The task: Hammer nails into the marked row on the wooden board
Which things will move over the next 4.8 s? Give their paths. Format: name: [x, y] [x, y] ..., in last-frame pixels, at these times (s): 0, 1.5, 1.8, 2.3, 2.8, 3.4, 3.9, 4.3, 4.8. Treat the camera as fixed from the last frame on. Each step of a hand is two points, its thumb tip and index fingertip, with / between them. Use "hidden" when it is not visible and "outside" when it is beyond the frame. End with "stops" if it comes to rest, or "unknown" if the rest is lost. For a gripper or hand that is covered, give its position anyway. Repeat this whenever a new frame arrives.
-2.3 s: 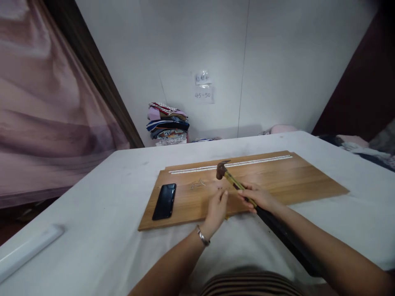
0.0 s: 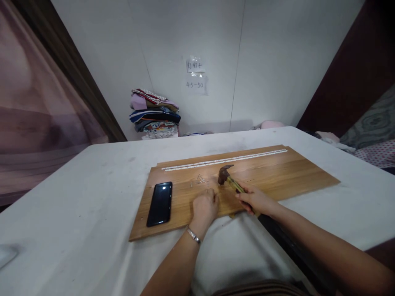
left hand: [215, 196]/[213, 198] [206, 191]/[206, 191] stops

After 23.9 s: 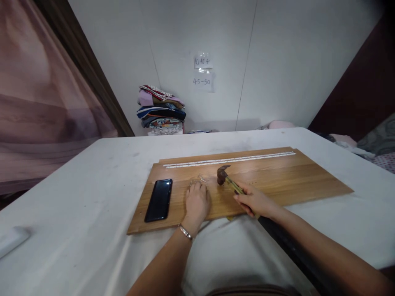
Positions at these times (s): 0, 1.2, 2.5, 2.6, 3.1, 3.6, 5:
claw hammer with yellow and black handle: [261, 219] [262, 219] [262, 217] [262, 219] [262, 219] [262, 219] [226, 203]
left hand: [205, 191]/[207, 192] [206, 191]/[207, 192] [205, 191]/[207, 191] [205, 191]/[207, 191] [205, 191]/[207, 192] [205, 191]/[206, 192] [223, 162]/[223, 169]
right hand: [234, 197]/[227, 185] [235, 197]/[228, 185] [236, 196]/[228, 186] [236, 196]/[228, 186] [235, 196]/[228, 184] [236, 198]/[229, 185] [214, 175]/[210, 165]

